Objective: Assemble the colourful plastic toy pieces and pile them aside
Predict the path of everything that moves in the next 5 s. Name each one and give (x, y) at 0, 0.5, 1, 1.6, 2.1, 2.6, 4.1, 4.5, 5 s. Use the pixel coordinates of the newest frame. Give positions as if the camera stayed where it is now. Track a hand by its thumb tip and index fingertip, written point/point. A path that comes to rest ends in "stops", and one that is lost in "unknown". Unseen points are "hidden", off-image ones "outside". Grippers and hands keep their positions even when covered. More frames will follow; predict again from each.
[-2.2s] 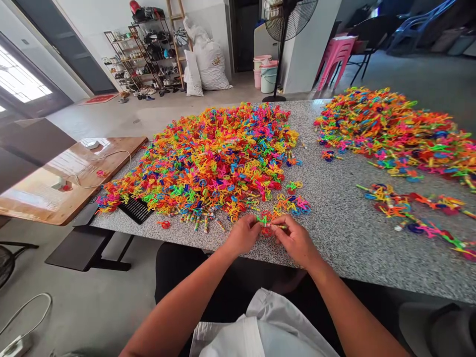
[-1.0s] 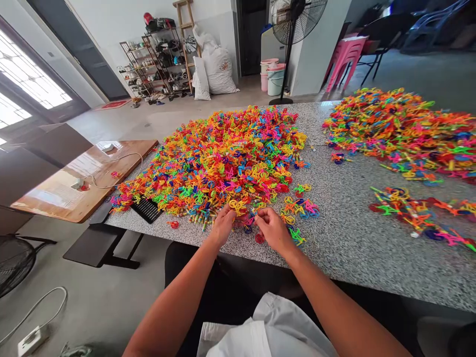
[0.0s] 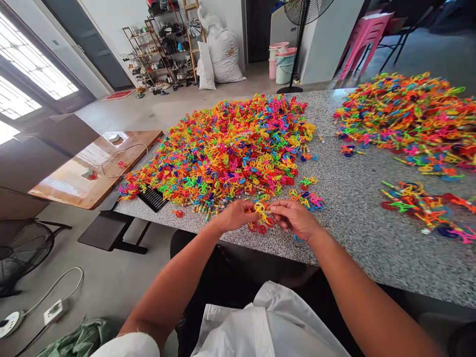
yellow plastic toy bicycle: (262, 210) (263, 212) (264, 216) (268, 220) (303, 200) (371, 185) stops
orange and yellow plastic toy bicycle: hidden hidden hidden hidden hidden (229, 212) (246, 206) (250, 203) (256, 207)
left hand: (261, 217)/(254, 221) (263, 218)/(252, 223) (265, 223)/(253, 228) (267, 225)/(255, 230) (261, 216)/(257, 218) (237, 209)/(230, 211) (246, 202)/(246, 205) (248, 202)/(250, 204) (254, 205)/(252, 210)
right hand: (270, 209)/(271, 212) (273, 212)/(274, 214) (272, 216)/(273, 218) (275, 219)/(276, 222) (316, 202)/(317, 206) (262, 206)/(257, 207) (253, 216)/(254, 216) (258, 213)/(258, 214) (260, 215)/(260, 215)

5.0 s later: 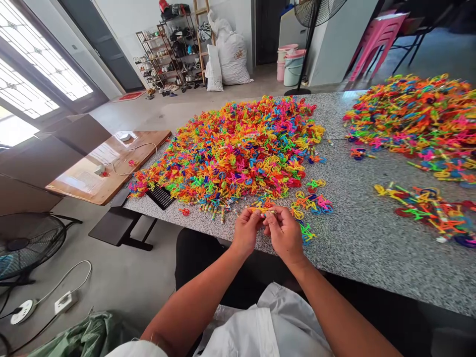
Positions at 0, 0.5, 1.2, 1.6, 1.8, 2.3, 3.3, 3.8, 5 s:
orange and yellow plastic toy bicycle: (262, 208) (262, 206) (265, 206) (269, 207) (318, 195) hidden hidden hidden hidden
orange and blue plastic toy bicycle: hidden hidden hidden hidden hidden (259, 199) (263, 202) (264, 201) (272, 209)
left hand: (260, 206)/(258, 211) (260, 206)/(257, 206) (265, 207)/(264, 210) (270, 210)/(270, 212) (261, 206)/(259, 202) (264, 205)/(260, 200) (269, 213)/(267, 202) (271, 205)/(269, 203) (273, 202)/(273, 206)
right hand: (266, 216)/(266, 216) (273, 216)/(273, 215) (273, 216)/(272, 214) (281, 213)/(280, 213) (331, 203)/(329, 202) (272, 198)/(266, 198) (279, 207)/(282, 209) (282, 213)/(281, 213) (280, 216)/(279, 214)

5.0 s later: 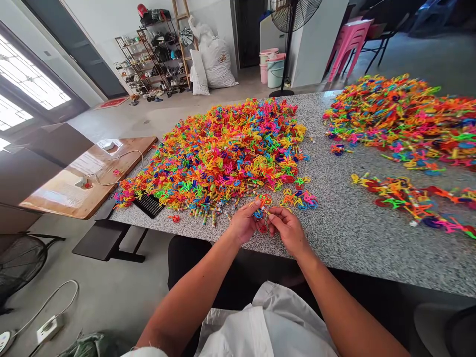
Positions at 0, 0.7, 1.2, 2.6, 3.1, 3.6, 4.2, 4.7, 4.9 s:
pink and blue plastic toy bicycle: hidden hidden hidden (220, 170) (254, 193) (260, 195) (273, 199) (288, 198) (292, 198)
yellow-green stick with white tip: hidden hidden (265, 200) (267, 198) (263, 200) (267, 203) (285, 206) (330, 202) (349, 201)
left hand: (261, 202)/(262, 205) (264, 209)/(266, 211) (249, 207)/(251, 205) (225, 167)/(224, 172) (251, 189)/(248, 193) (259, 193)/(259, 199) (269, 200)/(269, 204) (279, 217)/(282, 210) (261, 203)/(264, 199)
right hand: (269, 215)/(268, 213) (269, 220)/(267, 218) (322, 186)/(319, 185) (264, 204)/(266, 203) (257, 203)/(259, 202) (266, 206)/(265, 207) (279, 205)/(279, 208) (313, 196)/(314, 195) (291, 201)/(292, 201)

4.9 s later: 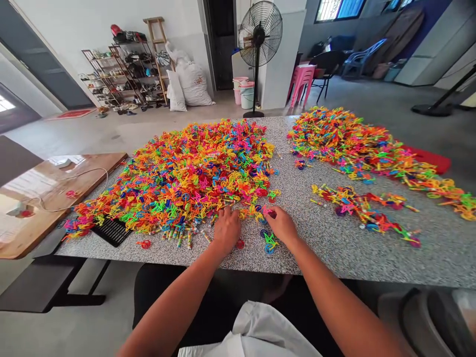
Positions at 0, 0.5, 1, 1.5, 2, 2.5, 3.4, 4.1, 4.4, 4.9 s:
pink and blue plastic toy bicycle: (266, 211) (229, 212) (203, 221) (226, 218) (226, 219) (228, 220) (230, 224) (237, 224) (240, 227) (242, 229)
yellow-green stick with white tip: hidden hidden hidden (238, 219) (239, 220) (243, 221) (244, 227) (258, 229) stops
left hand: (238, 219)/(240, 214) (225, 214)/(226, 216) (206, 215)/(206, 217) (225, 216)/(224, 219) (225, 219)/(227, 221) (227, 221)/(231, 224) (229, 223)/(230, 226) (239, 222)/(240, 227) (240, 226)/(243, 231) (245, 228)/(246, 235)
right hand: (265, 214)/(266, 215) (237, 206)/(234, 206) (231, 203)/(231, 202) (234, 221)/(237, 220) (236, 223)/(240, 223) (236, 225)/(240, 224) (240, 228)/(243, 227) (255, 229)/(257, 228) (252, 230)/(254, 228) (253, 235)/(254, 232)

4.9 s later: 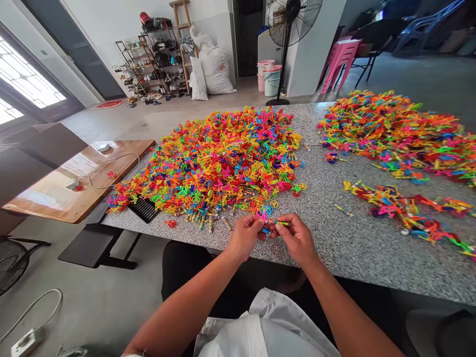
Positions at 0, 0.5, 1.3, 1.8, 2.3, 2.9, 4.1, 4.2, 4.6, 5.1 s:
pink and blue plastic toy bicycle: (265, 218) (267, 217) (268, 218) (359, 192) hidden hidden hidden hidden hidden hidden
yellow-green stick with white tip: hidden hidden hidden hidden hidden (247, 207) (275, 219) (274, 218) (269, 217) (262, 210)
yellow-orange plastic toy bicycle: hidden hidden hidden hidden hidden hidden hidden (149, 190) (239, 204) (245, 207)
left hand: (269, 217)/(269, 225) (270, 215)/(269, 221) (270, 221)/(266, 229) (225, 209)/(224, 207) (233, 209)/(232, 207) (244, 198)/(236, 196) (144, 182)/(151, 189) (152, 182)/(153, 184) (243, 216)/(245, 208) (238, 207)/(239, 210)
right hand: (276, 226)/(277, 222) (280, 224)/(281, 223) (271, 225)/(272, 223) (358, 200)/(353, 203) (239, 223)/(238, 223) (248, 215)/(249, 213) (270, 221)/(275, 221) (267, 218)/(270, 219) (268, 220)/(268, 218) (260, 211)/(261, 211)

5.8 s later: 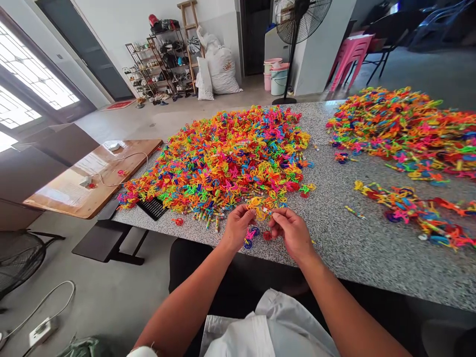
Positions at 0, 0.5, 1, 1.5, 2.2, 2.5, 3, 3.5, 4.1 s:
yellow-orange plastic toy bicycle: (257, 206) (261, 212) (339, 198) (372, 201) stops
green and blue plastic toy bicycle: (300, 237) (300, 237) (300, 237) (302, 233) (211, 209) (208, 213) (223, 215) (228, 220) (234, 223)
pink and purple plastic toy bicycle: (251, 236) (251, 236) (251, 236) (251, 236) (246, 225) hidden hidden hidden hidden
left hand: (256, 210)/(254, 212) (260, 214)/(258, 215) (260, 208)/(261, 205) (301, 246)/(300, 230) (217, 213)/(211, 220) (213, 217)/(211, 226) (228, 218)/(232, 227) (232, 220)/(234, 228) (238, 224)/(238, 231)
right hand: (271, 213)/(271, 214) (269, 217)/(270, 219) (342, 206)/(344, 211) (304, 236)/(300, 236) (246, 236)/(242, 226) (233, 223)/(233, 223) (238, 218)/(238, 218) (243, 220)/(243, 222) (248, 221)/(249, 224)

